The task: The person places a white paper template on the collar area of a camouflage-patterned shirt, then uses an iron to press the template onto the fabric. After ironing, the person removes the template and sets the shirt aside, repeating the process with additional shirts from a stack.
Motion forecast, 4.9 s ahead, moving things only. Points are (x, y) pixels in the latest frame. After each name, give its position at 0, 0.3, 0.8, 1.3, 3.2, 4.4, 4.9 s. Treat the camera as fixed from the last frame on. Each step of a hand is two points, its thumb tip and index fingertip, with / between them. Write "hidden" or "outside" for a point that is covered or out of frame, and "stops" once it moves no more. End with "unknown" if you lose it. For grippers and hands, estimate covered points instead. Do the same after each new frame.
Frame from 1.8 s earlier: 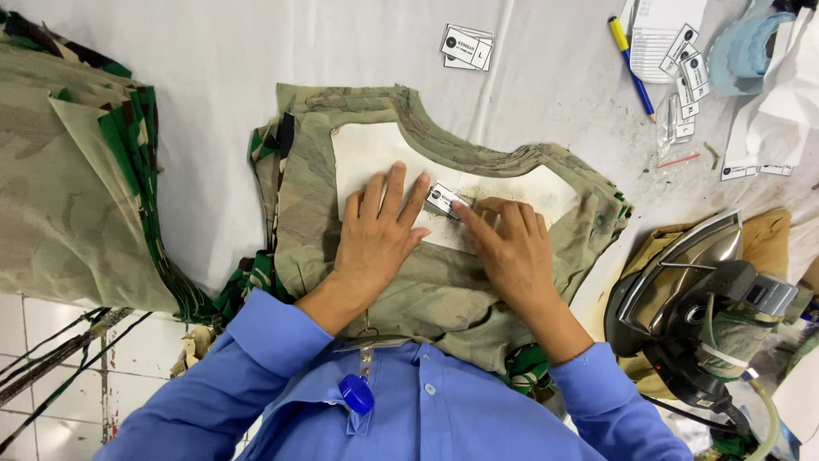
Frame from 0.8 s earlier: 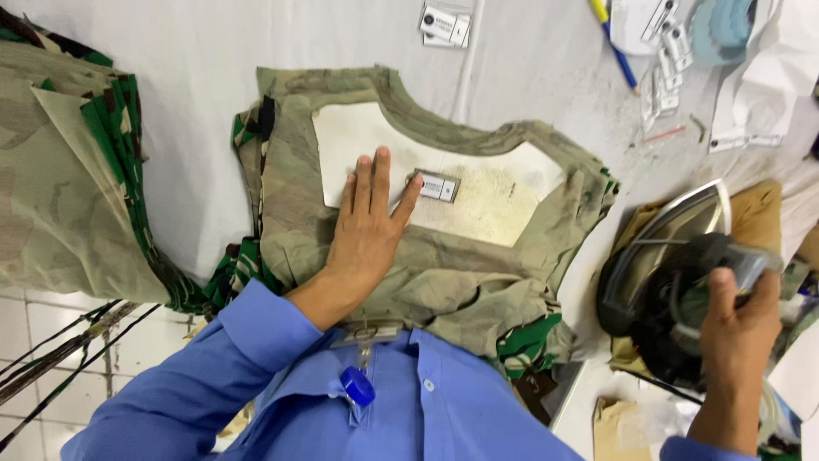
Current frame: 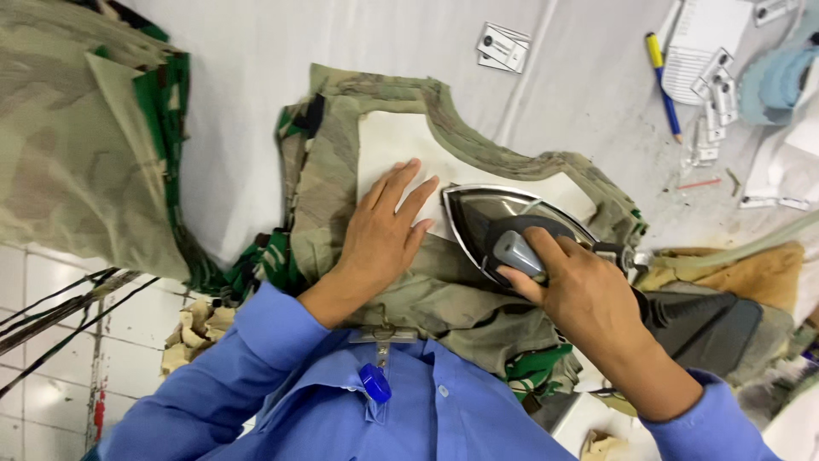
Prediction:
white paper collar template: (445, 177) (445, 177) (479, 203) (315, 13) (315, 13) outside (481, 207)
steam iron: (531, 241) (540, 259) (701, 338) (713, 332) stops
camouflage shirt panel: (438, 259) (438, 259) (438, 259) (454, 264) hidden hidden hidden
left hand: (430, 218)/(438, 179) (394, 161)/(368, 105) (376, 139)/(368, 137) (284, 244)/(267, 255) unknown
right hand: (512, 277)/(527, 241) (547, 285)/(566, 250) (774, 334)/(802, 340) (540, 329)/(544, 329) (531, 320)/(529, 308) (535, 301)/(530, 289) (578, 231)/(582, 245)

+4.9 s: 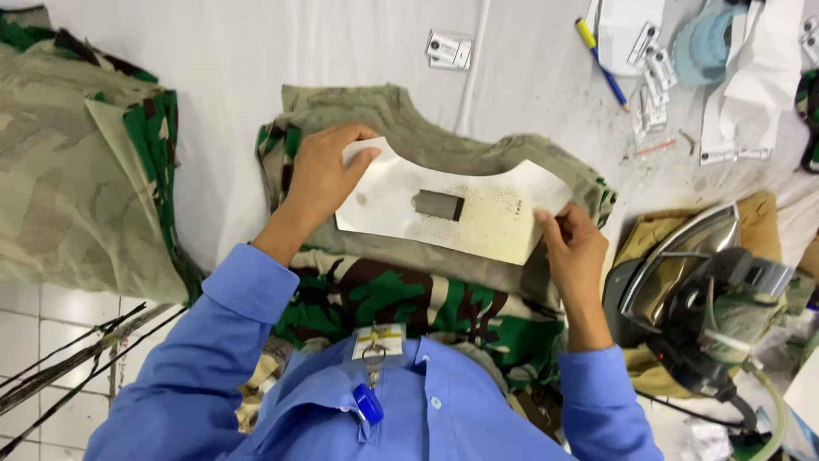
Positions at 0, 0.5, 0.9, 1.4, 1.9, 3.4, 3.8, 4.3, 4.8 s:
white paper collar template: (445, 202) (441, 189) stops
steam iron: (694, 295) (694, 295) (694, 295) (694, 295) (694, 295) (694, 295) (694, 295) (663, 289) (513, 225)
small white size label: (448, 50) (448, 50) (448, 50) (483, 78) (492, 196) (438, 187) (436, 191) (436, 192) (421, 187)
left hand: (377, 152)/(377, 141) (416, 209)/(413, 160) (416, 209)/(410, 158) (416, 215)/(410, 161) (418, 214)/(411, 163) (416, 212)/(419, 171) (404, 219)/(418, 184) (390, 215)/(418, 184) (398, 215)/(417, 184)
right hand: (539, 212)/(546, 226) (532, 197)/(542, 206) (464, 69)/(467, 52) (496, 86)/(492, 78) (499, 203)/(503, 197) (456, 208)/(444, 189) (638, 250)/(673, 220) (696, 278)/(707, 283) (494, 255)/(506, 218)

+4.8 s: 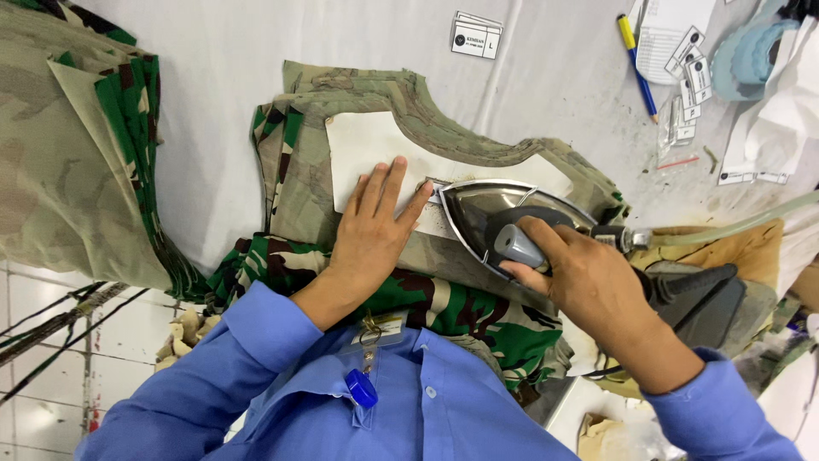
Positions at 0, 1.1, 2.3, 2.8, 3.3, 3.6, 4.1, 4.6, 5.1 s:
white paper collar template: (442, 174) (442, 174) (442, 174) (442, 174) (442, 174) (442, 174) (442, 174) outside (462, 220)
steam iron: (527, 237) (693, 319) stops
small white size label: (436, 191) (455, 211) hidden hidden hidden hidden hidden hidden hidden
camouflage shirt panel: (435, 305) (435, 305) (439, 249) (451, 220) (448, 212) (446, 215) (439, 254) stops
left hand: (405, 213)/(430, 184) (260, 130)/(242, 109) (366, 161)/(365, 145) (444, 208)/(434, 175) (437, 273)/(431, 258) (425, 210)/(421, 127) (421, 211)/(421, 126) outside (380, 166)/(380, 147)
right hand: (507, 269)/(523, 231) (555, 321)/(543, 320) (574, 219)/(564, 211) (579, 193)/(584, 194) (591, 191)/(588, 183) (604, 174)/(596, 160) (550, 192)/(577, 159) (528, 196)/(556, 157) (579, 219)/(562, 224)

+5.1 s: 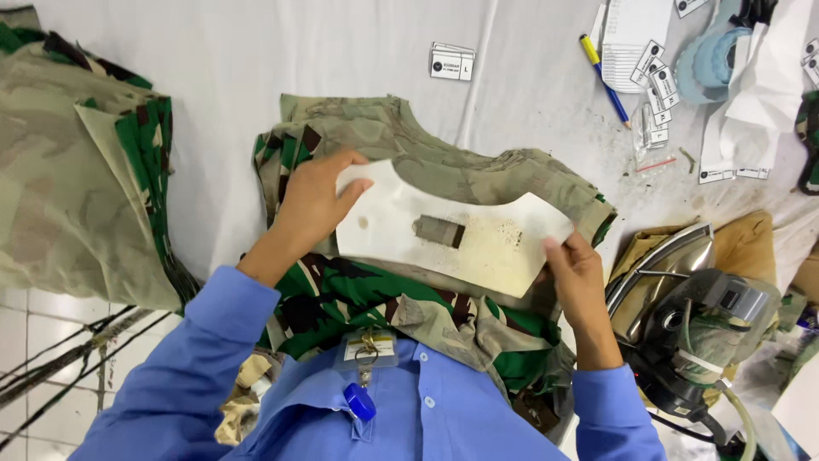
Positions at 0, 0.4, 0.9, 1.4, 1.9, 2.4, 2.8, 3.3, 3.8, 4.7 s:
white paper collar template: (447, 229) (448, 197) (447, 193) (439, 188) stops
steam iron: (685, 318) (685, 318) (685, 318) (685, 318) (685, 318) (685, 318) (685, 318) (685, 318) (680, 312) (504, 244)
small white size label: (450, 65) (450, 65) (450, 65) (450, 65) (446, 72) (485, 82) (434, 213) (440, 202) (441, 206) hidden
left hand: (365, 183)/(364, 166) (375, 166)/(371, 138) (422, 222)/(424, 175) (420, 223)/(420, 177) (418, 229)/(419, 171) (419, 229)/(419, 175) (420, 226)/(420, 177) (411, 231)/(425, 192) (404, 238)/(425, 196) (400, 236)/(415, 194)
right hand: (556, 221)/(543, 228) (536, 208)/(541, 219) (534, 214)/(550, 196) (464, 73)/(465, 53) (459, 67)/(465, 66) (491, 91)/(493, 95) (453, 226)/(451, 207) (454, 231)/(447, 208) (740, 304)/(754, 301) (482, 273)/(501, 234)

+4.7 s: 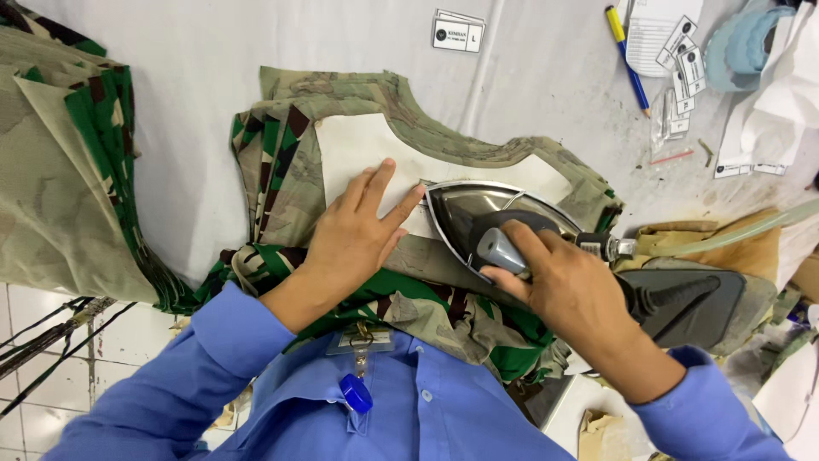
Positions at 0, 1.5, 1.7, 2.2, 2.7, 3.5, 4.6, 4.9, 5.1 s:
steam iron: (512, 239) (689, 312) stops
camouflage shirt panel: (416, 307) (415, 310) (426, 259) (436, 252) (435, 225) (425, 253) stops
left hand: (401, 228)/(419, 184) (324, 310)/(325, 304) (313, 238)/(319, 237) (357, 217)/(356, 216) (388, 203)/(380, 179) (305, 29)/outside (404, 202)/(414, 155) (415, 211)/(417, 156) (417, 209)/(418, 157)
right hand: (488, 274)/(512, 232) (515, 325)/(516, 327) (574, 265)/(560, 264) (542, 287)/(544, 274) (518, 236)/(506, 211) (500, 198)/(520, 166) (520, 201)/(528, 218) (535, 214)/(548, 191) (535, 210)/(536, 196)

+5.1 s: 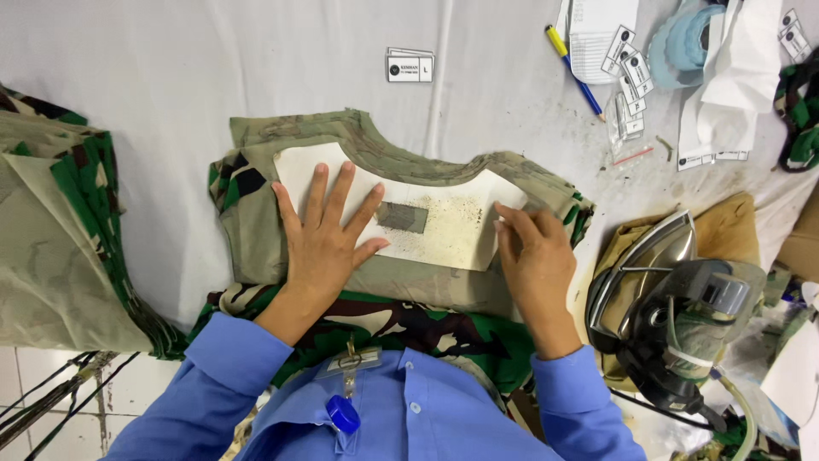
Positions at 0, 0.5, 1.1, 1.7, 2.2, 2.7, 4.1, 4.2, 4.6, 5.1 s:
white paper collar template: (406, 211) (406, 211) (406, 211) (406, 211) (406, 211) (406, 211) (406, 211) (406, 211) (398, 219) (341, 137)
steam iron: (668, 307) (668, 307) (668, 307) (668, 307) (668, 307) (668, 307) (474, 255) (461, 258) (569, 305) (661, 324)
small white size label: (409, 69) (403, 71) (422, 169) (403, 219) (404, 222) (405, 219) (389, 221) (391, 222) (398, 226) (398, 226)
left hand: (387, 236)/(381, 189) (386, 236)/(376, 185) (384, 240)/(377, 190) (374, 250)/(385, 208) (376, 253)/(387, 210) (375, 252)/(388, 215) (368, 255)/(381, 216) (365, 251)/(372, 212) (294, 184)/(278, 161) (176, 167)/(160, 165)
right hand: (500, 225)/(499, 212) (422, 72)/(417, 68) (443, 165)/(441, 168) (702, 295)/(737, 295) (507, 258)/(515, 243) (425, 252)/(413, 226) (460, 293)/(475, 253) (449, 294)/(466, 255) (593, 286)/(600, 274) (531, 300)/(549, 269)

